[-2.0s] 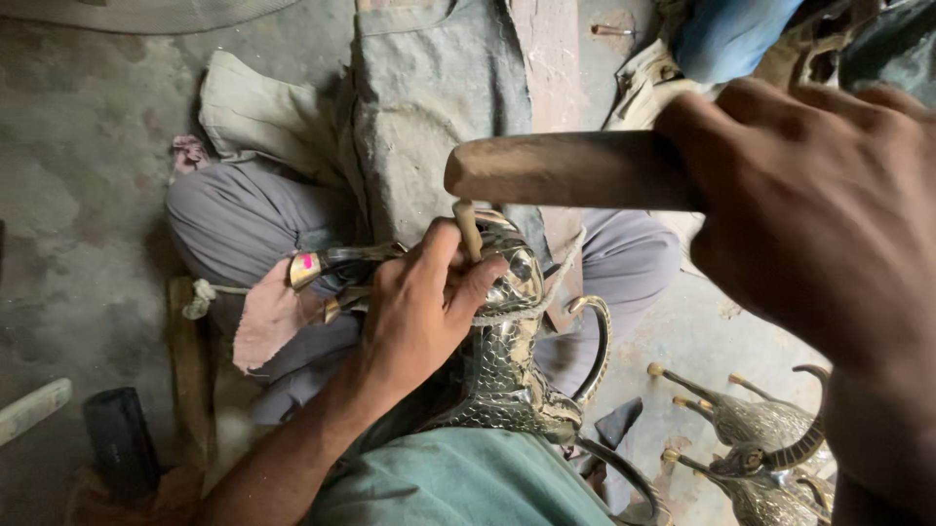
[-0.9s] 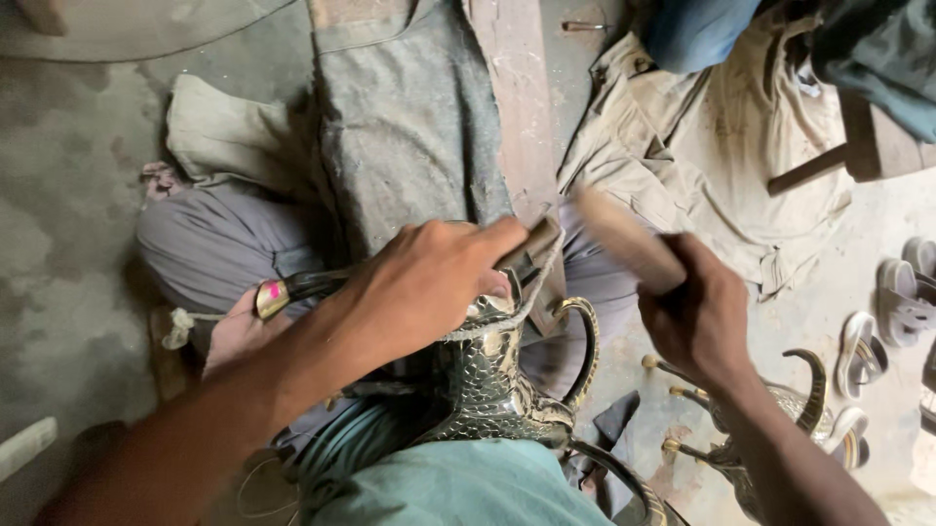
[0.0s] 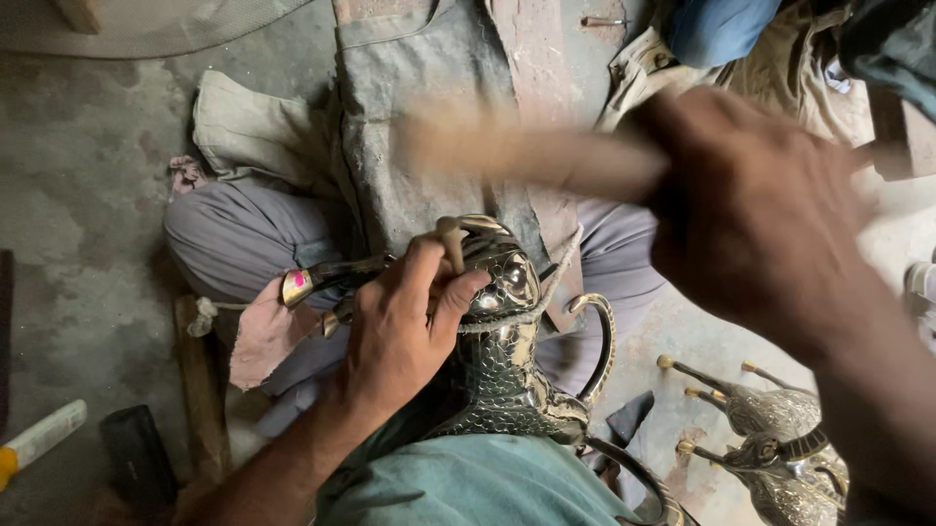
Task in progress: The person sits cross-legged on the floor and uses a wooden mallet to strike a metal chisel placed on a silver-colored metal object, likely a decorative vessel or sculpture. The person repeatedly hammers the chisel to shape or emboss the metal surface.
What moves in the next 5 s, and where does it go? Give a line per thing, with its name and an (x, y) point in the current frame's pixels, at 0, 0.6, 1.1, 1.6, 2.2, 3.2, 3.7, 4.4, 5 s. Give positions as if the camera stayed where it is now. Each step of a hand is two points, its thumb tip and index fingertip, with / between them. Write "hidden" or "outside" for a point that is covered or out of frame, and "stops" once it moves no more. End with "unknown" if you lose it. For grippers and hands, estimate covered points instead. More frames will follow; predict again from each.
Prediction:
wooden mallet: (607, 165) (551, 277) (572, 142) (533, 116) (730, 218) (688, 175) (592, 122) (578, 137) (684, 224)
slim metal chisel: (455, 254) (433, 251) (416, 248) (438, 234) (524, 243) (493, 241) (422, 222) (456, 226) (510, 250)
left hand: (481, 278)/(456, 255) (469, 311)/(438, 295) (454, 257)/(427, 260) (469, 256)/(440, 254) (528, 268)/(520, 241) (503, 279)/(483, 247) (452, 242)/(422, 234) (482, 254)/(448, 240) (513, 284)/(499, 247)
right hand: (655, 177)/(646, 125) (625, 250)/(597, 204) (650, 160)/(623, 92) (613, 94)/(564, 71) (689, 266)/(716, 200) (651, 232)/(655, 194) (650, 154)/(635, 98) (639, 142)/(611, 122) (654, 254)/(664, 217)

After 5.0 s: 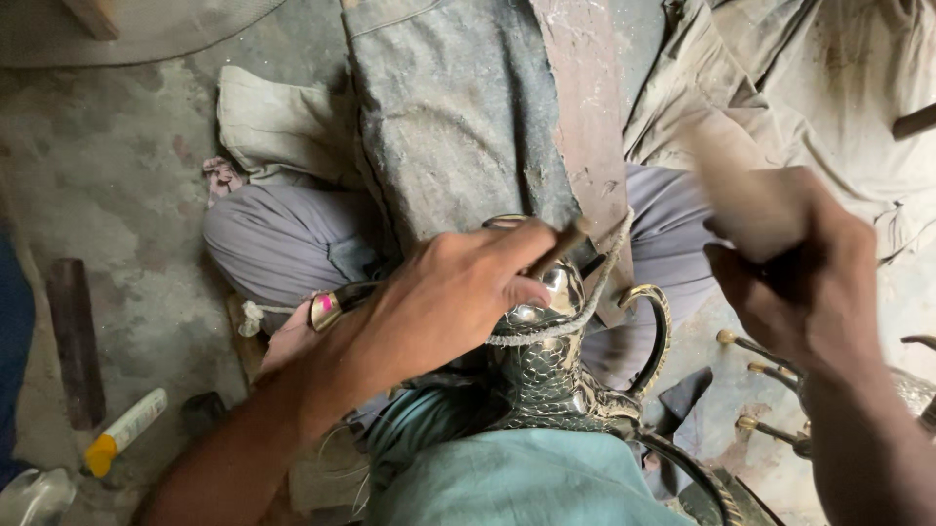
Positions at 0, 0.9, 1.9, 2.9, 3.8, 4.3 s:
wooden mallet: (760, 212) (733, 262) (642, 124) (715, 230) (720, 215) (654, 127)
slim metal chisel: (550, 256) (577, 262) (483, 206) (557, 233) (557, 236) (481, 191)
left hand: (555, 294)/(537, 253) (544, 278)/(575, 252) (507, 236)/(471, 223) (554, 274)/(543, 234) (539, 255)/(543, 245) (508, 218)/(476, 201)
right hand: (721, 247)/(735, 203) (699, 279)/(719, 261) (701, 150)/(681, 104) (706, 276)/(705, 227) (678, 264)/(688, 232) (691, 177)/(682, 131)

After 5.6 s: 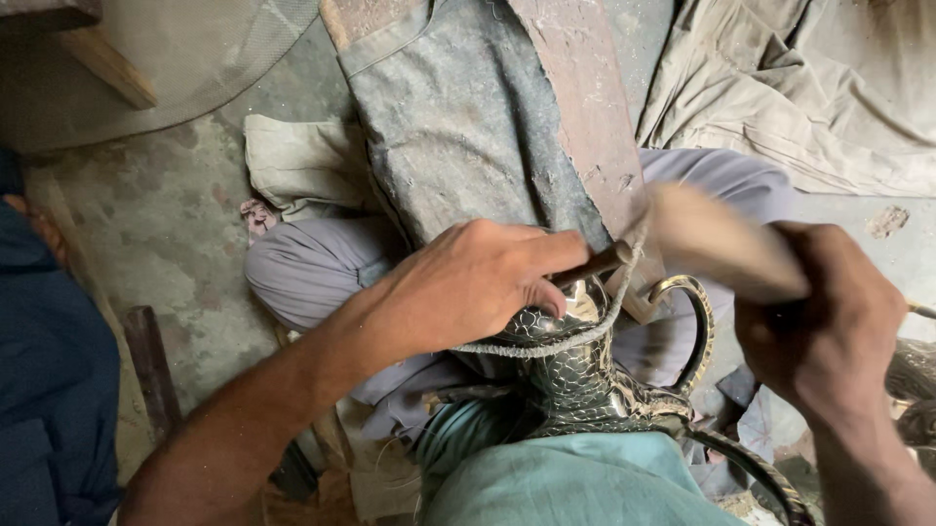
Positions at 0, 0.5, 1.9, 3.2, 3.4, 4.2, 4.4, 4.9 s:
wooden mallet: (746, 259) (809, 256) (721, 137) (782, 224) (788, 229) (787, 225) (778, 223) (794, 176)
slim metal chisel: (585, 269) (569, 237) (554, 208) (455, 144) (455, 138) (452, 140) (486, 203) (551, 221)
left hand: (567, 285)/(578, 268) (570, 249)/(563, 241) (565, 247)/(541, 235) (484, 168)/(471, 148) (484, 159)/(469, 143) (479, 168)/(460, 153) (509, 227)/(483, 218) (547, 254)/(551, 216)
right hand: (747, 281)/(758, 255) (739, 290)/(781, 259) (744, 188)/(736, 140) (732, 260)/(759, 244) (728, 252)/(742, 258) (727, 253)/(745, 251) (718, 254)/(747, 240) (743, 258)/(779, 192)

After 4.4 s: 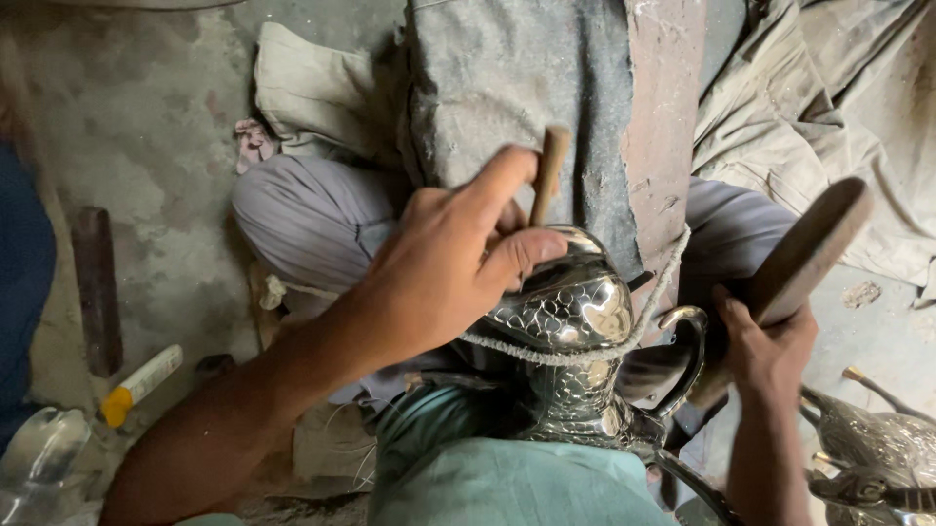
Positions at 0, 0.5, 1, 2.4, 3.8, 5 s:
wooden mallet: (787, 278) (837, 242) (723, 130) (881, 209) (848, 223) (808, 262)
slim metal chisel: (541, 197) (600, 232) (563, 206) (673, 229) (627, 238) (618, 260)
left hand: (561, 230)/(532, 212) (588, 266)/(600, 226) (571, 251)/(546, 209) (653, 278)/(677, 225) (601, 260)/(626, 235) (581, 273)/(612, 260)
right hand: (722, 294)/(751, 287) (763, 309)/(814, 253) (741, 205)/(743, 144) (795, 306)/(831, 250) (745, 293)/(780, 247) (732, 331)/(756, 286)

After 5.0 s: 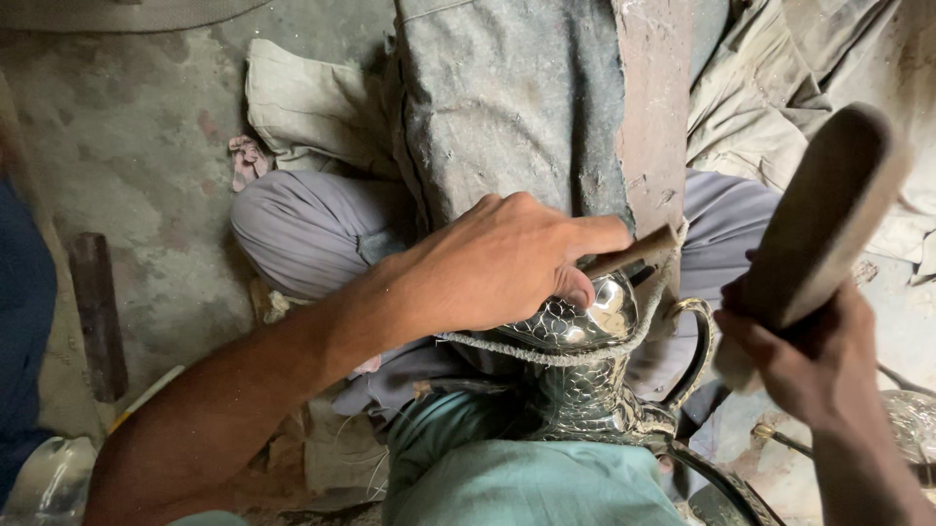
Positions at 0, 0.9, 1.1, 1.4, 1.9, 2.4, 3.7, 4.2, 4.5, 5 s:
wooden mallet: (804, 248) (846, 234) (851, 225) (857, 191) (838, 180) (797, 226) (818, 214) (812, 228) (798, 222) (748, 281)
slim metal chisel: (617, 259) (639, 197) (636, 195) (662, 198) (660, 198) (673, 227) (642, 236) (619, 234) (621, 240) (625, 258)
left hand: (581, 274)/(611, 259) (639, 239)/(639, 193) (639, 239)/(630, 195) (673, 244)/(672, 187) (654, 241)/(652, 210) (644, 256)/(679, 216) (594, 259)/(631, 242) (595, 268)/(607, 243) (593, 280)/(602, 253) (581, 289)/(602, 259)
right hand: (733, 320)/(754, 274) (776, 268)/(830, 211) (770, 258)/(824, 202) (786, 269)/(815, 242) (769, 261)/(808, 212) (774, 263)/(803, 215) (752, 261)/(778, 227) (747, 288)/(775, 248) (737, 300)/(759, 253) (727, 313)/(742, 277)

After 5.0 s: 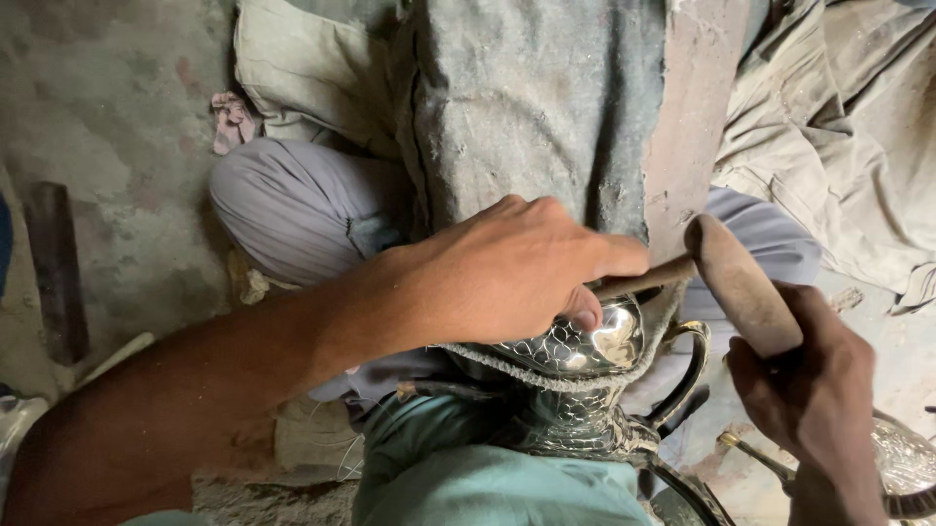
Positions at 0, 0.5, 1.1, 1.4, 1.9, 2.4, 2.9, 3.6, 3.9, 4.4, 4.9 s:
wooden mallet: (758, 310) (843, 326) (867, 262) (896, 219) (691, 29) (756, 12) (729, 85) (742, 146) (903, 308) (818, 327) (874, 318)
slim metal chisel: (641, 282) (495, 195) (533, 222) (547, 220) (501, 228) (513, 222) (528, 214) (553, 238) (613, 193) (717, 266) (716, 283)
left hand: (589, 310)/(615, 279) (524, 256)/(496, 233) (563, 258)/(518, 230) (577, 256)/(538, 225) (542, 257)/(493, 240) (552, 249)/(499, 233) (558, 257)/(514, 233) (566, 283)/(533, 242) (639, 251)/(602, 217) (694, 317)/(716, 260) (678, 329)/(724, 272)
right hand: (731, 340)/(752, 305) (774, 363)/(817, 323) (789, 324)/(851, 261) (790, 307)/(848, 237) (738, 115)/(714, 31) (756, 100)/(775, 21) (805, 133)/(762, 54) (809, 214)/(785, 151) (819, 347)/(872, 299) (773, 385)/(817, 337) (783, 373)/(842, 341)

